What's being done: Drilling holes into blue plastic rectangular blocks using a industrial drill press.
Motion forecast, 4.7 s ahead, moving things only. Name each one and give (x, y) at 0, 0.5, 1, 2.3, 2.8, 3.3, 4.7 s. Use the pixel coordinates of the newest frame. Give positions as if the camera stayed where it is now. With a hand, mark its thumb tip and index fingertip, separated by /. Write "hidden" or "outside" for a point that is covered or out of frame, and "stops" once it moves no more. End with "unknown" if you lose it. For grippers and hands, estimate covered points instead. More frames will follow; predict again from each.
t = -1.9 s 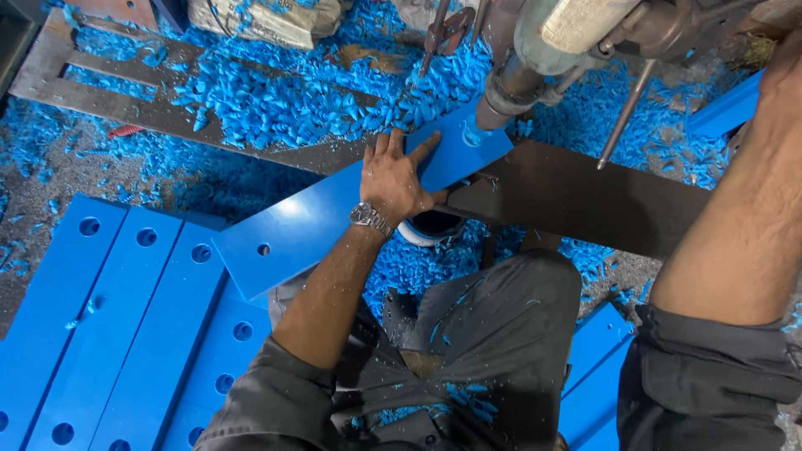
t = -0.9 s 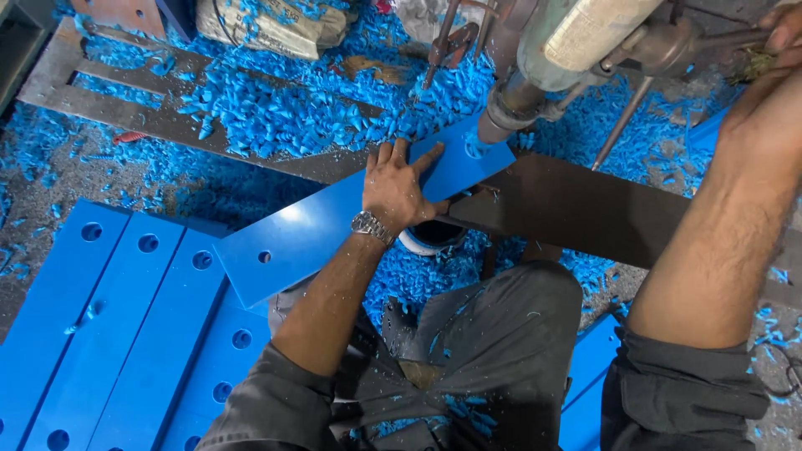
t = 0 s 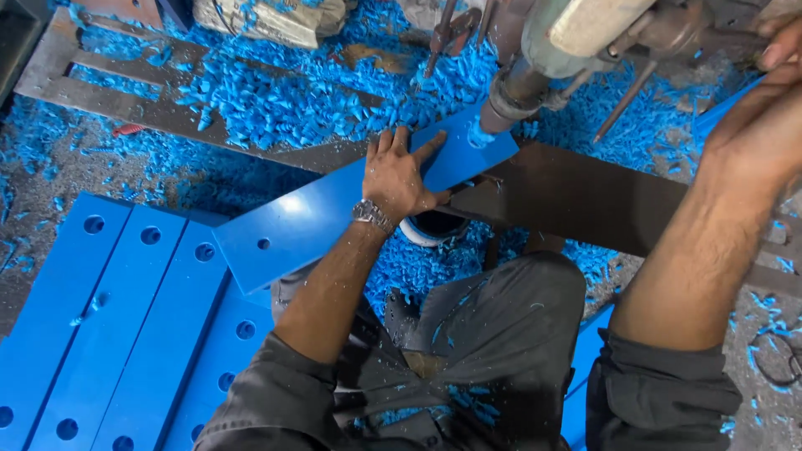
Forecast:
drill press spoked feed handle: (674, 33) (680, 35) (685, 38) hidden hidden (698, 46) (706, 47)
left hand: (445, 199)/(442, 131) (448, 206)/(448, 139) (446, 207)/(445, 138) (449, 211)/(454, 143) (449, 213)/(451, 143) (449, 210)/(452, 140) (451, 208)/(456, 138)

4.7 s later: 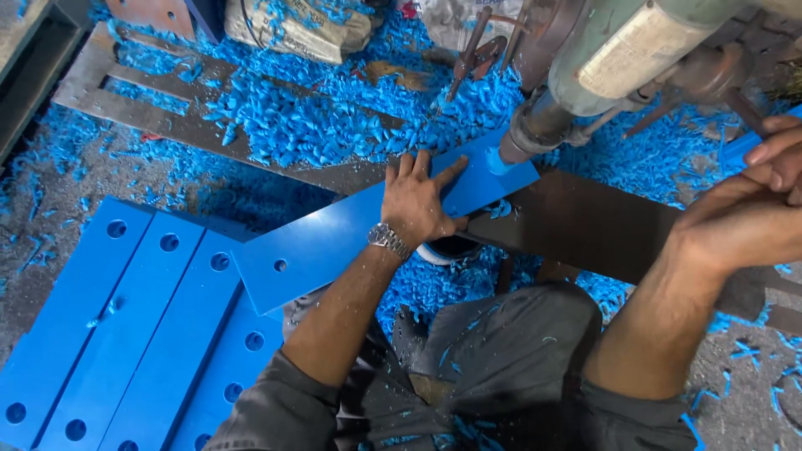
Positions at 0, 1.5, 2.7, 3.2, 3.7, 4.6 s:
long blue plastic block: (385, 220) (385, 225) (388, 223) (388, 225) (389, 223) (361, 294)
left hand: (458, 226)/(464, 158) (458, 232)/(466, 163) (462, 232)/(469, 162) (462, 232)/(466, 161) (461, 231)/(466, 162) (439, 305)/(450, 235)
right hand: outside/(776, 179) outside/(778, 185) (797, 201)/(762, 209) outside/(772, 211) outside (656, 160)/(615, 178)

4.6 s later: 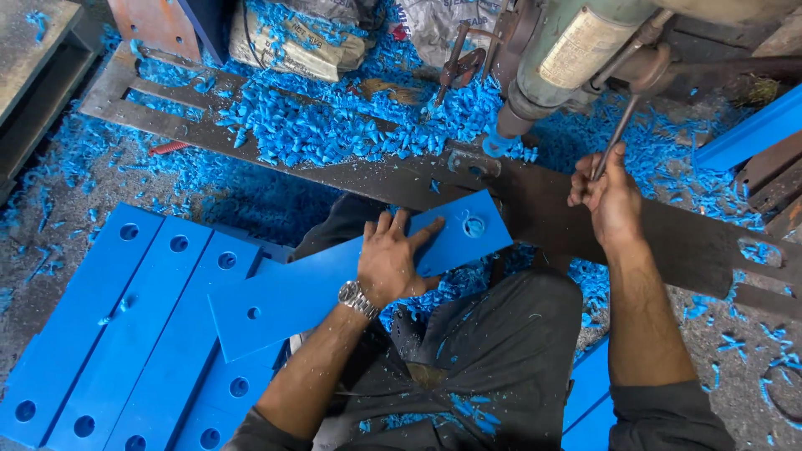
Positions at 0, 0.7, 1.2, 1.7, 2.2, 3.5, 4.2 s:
long blue plastic block: (360, 276) (412, 321) (413, 317) (419, 320) (419, 321) (389, 262) (521, 213)
drill press spoked feed handle: (649, 70) (609, 145) stops
left hand: (433, 286)/(441, 220) (483, 353)/(514, 288) (485, 351)/(516, 286) (486, 354)/(519, 291) (485, 354)/(518, 292) (420, 294)/(477, 287) (467, 320)/(440, 256)
right hand: (626, 148)/(592, 167) (529, 322)/(540, 312) (538, 320)/(559, 322) (570, 315)/(575, 310) (642, 323)/(658, 323) (493, 305)/(513, 258) (507, 256)/(529, 234)

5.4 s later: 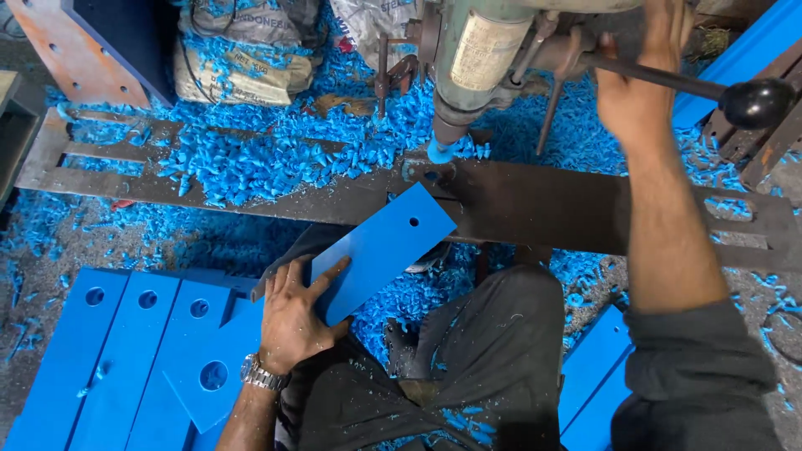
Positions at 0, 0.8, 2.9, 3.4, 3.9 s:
long blue plastic block: (313, 303) (353, 262) (363, 241) stops
left hand: (344, 326)/(345, 259) (389, 275)/(379, 217) (407, 241)/(396, 184) (424, 226)/(388, 165) (428, 222)/(391, 160)
right hand: (607, 38)/outside (577, 49)/(578, 26) unknown

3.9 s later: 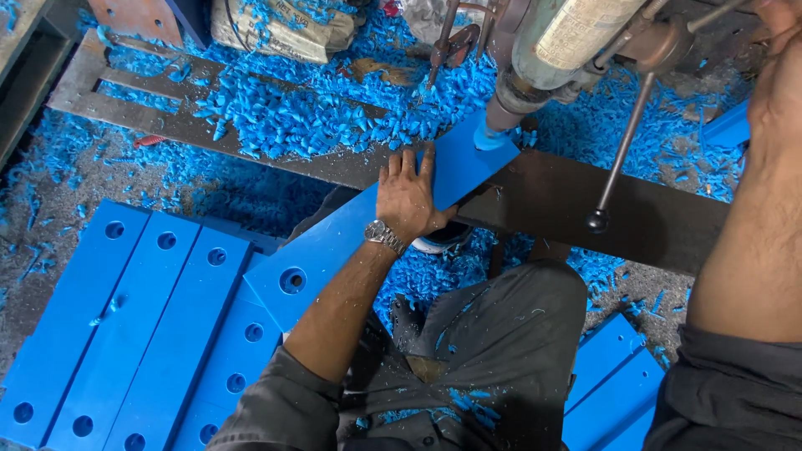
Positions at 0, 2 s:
right hand: outside outside/(792, 83)

